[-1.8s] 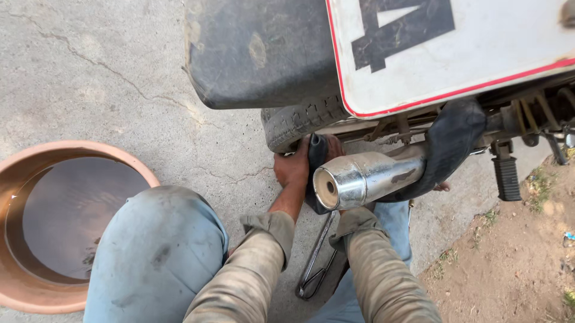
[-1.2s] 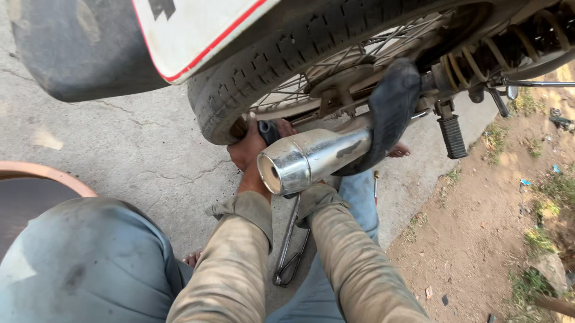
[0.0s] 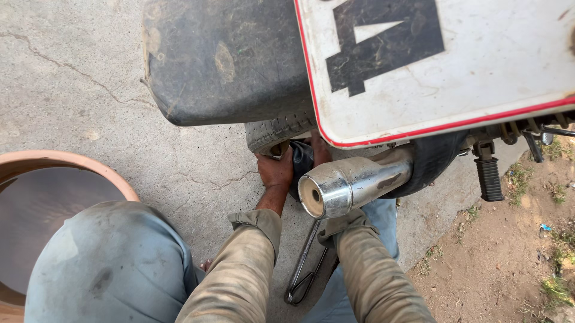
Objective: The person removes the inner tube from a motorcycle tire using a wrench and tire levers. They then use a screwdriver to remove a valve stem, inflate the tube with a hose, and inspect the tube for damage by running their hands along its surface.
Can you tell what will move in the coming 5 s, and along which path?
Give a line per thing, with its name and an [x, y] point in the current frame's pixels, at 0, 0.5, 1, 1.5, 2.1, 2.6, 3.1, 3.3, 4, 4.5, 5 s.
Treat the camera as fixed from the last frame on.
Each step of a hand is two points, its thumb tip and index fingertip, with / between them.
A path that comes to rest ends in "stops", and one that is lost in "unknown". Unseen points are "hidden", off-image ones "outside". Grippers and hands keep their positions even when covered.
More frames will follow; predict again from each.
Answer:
black rubber inner tube: [424, 170] [424, 168] [427, 166] [418, 161] [387, 212] [385, 222] [380, 232] [373, 225] [367, 190] [355, 180] [354, 197]
spoked motorcycle wheel with tire: [292, 130] [292, 130] [292, 130] [292, 130] [292, 130] [292, 130] [292, 130] [292, 130] [292, 130] [292, 130] [404, 101]
left hand: [291, 146]/[265, 147] [292, 148]/[265, 149] [293, 151]/[265, 151] [292, 145]/[261, 149] [282, 136]/[250, 144] [291, 142]/[289, 144] [330, 230]/[316, 232] [311, 239]/[301, 236] [311, 213]/[300, 211] [279, 131]/[248, 91] [468, 77]/outside
right hand: [313, 138]/[312, 134] [296, 161]/[306, 136] [299, 151]/[301, 137] [300, 174]/[299, 167] [324, 246]/[322, 250] [319, 277]/[323, 289] [315, 301]/[320, 311] [306, 303]/[311, 312] [339, 149]/[327, 148] [329, 158]/[327, 161] [288, 189]/[288, 191]

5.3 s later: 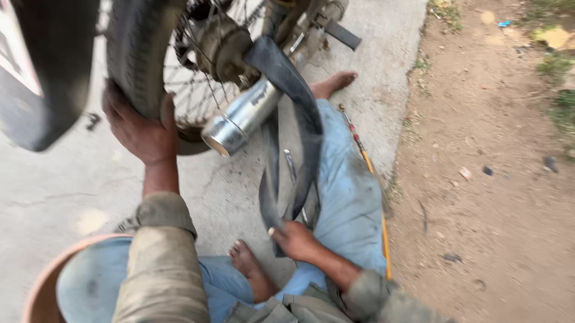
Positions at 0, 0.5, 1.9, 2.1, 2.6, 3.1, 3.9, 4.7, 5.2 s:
black rubber inner tube: [305, 144] [302, 145] [163, 189] [167, 182] [204, 161] [146, 214] [194, 223] [169, 206] [182, 206]
spoked motorcycle wheel with tire: [193, 54] [160, 114] stops
left hand: [173, 100]/[105, 84] [224, 182]/[188, 169] [179, 234]/[184, 216] [161, 232]/[168, 213] [154, 185]/[148, 179] [109, 199]/[115, 187] [113, 202]/[128, 198] [134, 176]/[116, 170] unknown
right hand: [271, 232]/[273, 223] [311, 110]/[312, 103] [249, 189]/[236, 173] [262, 207]/[240, 185] [281, 231]/[277, 220] [298, 224]/[294, 219] [324, 154]/[330, 139] [287, 165]/[288, 161] [278, 167]/[277, 162]

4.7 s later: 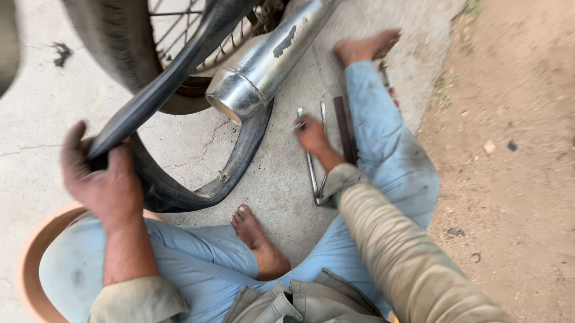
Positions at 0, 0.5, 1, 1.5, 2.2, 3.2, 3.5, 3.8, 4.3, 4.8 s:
black rubber inner tube: [162, 175] [177, 175] [191, 175] [197, 178] [160, 165] [197, 152] [196, 153] [192, 153] [193, 157] [191, 159]
yellow air hose with metal nozzle: [392, 94] [392, 94] [392, 94] [386, 88] [376, 125] stops
small metal valve tool: [299, 126] [294, 127] hidden hidden hidden [248, 164] [248, 169] [267, 168] [255, 155] [262, 153]

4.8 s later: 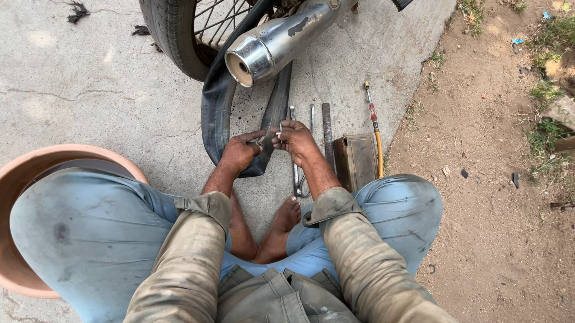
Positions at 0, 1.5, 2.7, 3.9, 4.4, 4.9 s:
black rubber inner tube: [216, 119] [216, 119] [215, 119] [215, 113] [217, 96] [223, 91]
left hand: [260, 151]/[265, 135] [260, 150]/[264, 136] [262, 143]/[261, 139] [266, 145]/[263, 139] [265, 139]/[263, 136] [263, 141]/[261, 136]
right hand: [281, 132]/[281, 122] [276, 127]/[275, 124] [276, 128]/[275, 125] [273, 127]/[278, 134] [273, 125]/[278, 135] [268, 136]/[276, 135]

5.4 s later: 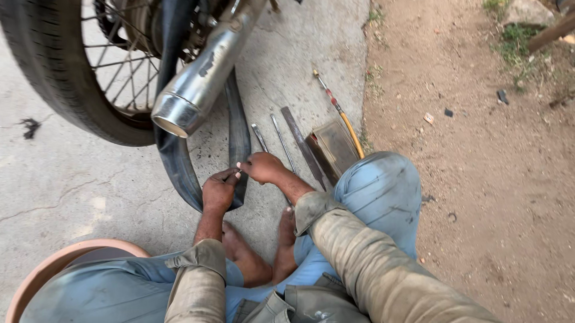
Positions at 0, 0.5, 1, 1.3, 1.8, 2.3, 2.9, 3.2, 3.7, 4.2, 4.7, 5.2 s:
black rubber inner tube: [175, 153] [181, 164] [182, 182] [184, 183] [178, 186] [184, 191] [181, 170] [182, 170] [188, 173] [187, 173] [185, 172] [183, 172]
yellow air hose with metal nozzle: [342, 114] [342, 114] [342, 114] [342, 114] [342, 114] [354, 117] [326, 104] [306, 139] [301, 146] stops
thick steel tire lever: [262, 144] [275, 160] [283, 145] [310, 135] [315, 151] stops
thin tire lever with loop handle: [284, 148] [284, 148] [287, 129] [309, 114] [249, 151] stops
flat rusty metal file: [303, 146] [303, 146] [303, 146] [312, 130] [312, 140] stops
left hand: [239, 175]/[236, 171] [247, 182]/[242, 182] [250, 188]/[242, 188] [248, 197]/[240, 184] [239, 198]/[242, 190] [240, 199]/[246, 194] [241, 187]/[239, 176] [241, 188]/[237, 179] [228, 171]/[231, 184] [243, 174]/[236, 190] stops
right hand: [239, 166]/[252, 171] [264, 164]/[270, 167] [275, 166]/[275, 160] [303, 157]/[302, 152] [314, 124]/[317, 122] [352, 116]/[358, 117] [318, 104]/[325, 101] [297, 145]/[303, 137] [293, 154]/[301, 144] stops

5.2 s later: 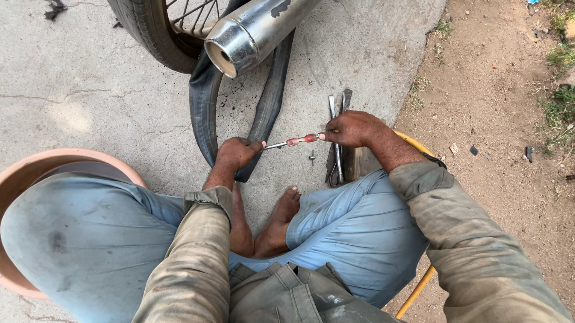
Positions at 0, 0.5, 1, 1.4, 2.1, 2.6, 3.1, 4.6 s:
black rubber inner tube: [203, 115] [201, 113] [197, 111] [181, 103] [167, 71] [167, 71] [165, 98] [174, 111]
yellow air hose with metal nozzle: [332, 135] [332, 134] [334, 133] [332, 130] [329, 109] [321, 90] [317, 66] [299, 75]
left hand: [264, 144]/[251, 152] [265, 144]/[251, 154] [265, 144]/[251, 154] [264, 142]/[247, 147] [261, 128]/[240, 85] [266, 114]/[255, 114] [243, 135]/[228, 126] [240, 133]/[243, 141]
right hand: [321, 139]/[332, 135] [321, 139]/[333, 136] [322, 139]/[332, 136] [320, 134]/[330, 130] [336, 120]/[328, 109] [320, 95]/[326, 115] [311, 58]/[308, 59] [303, 61]/[302, 66]

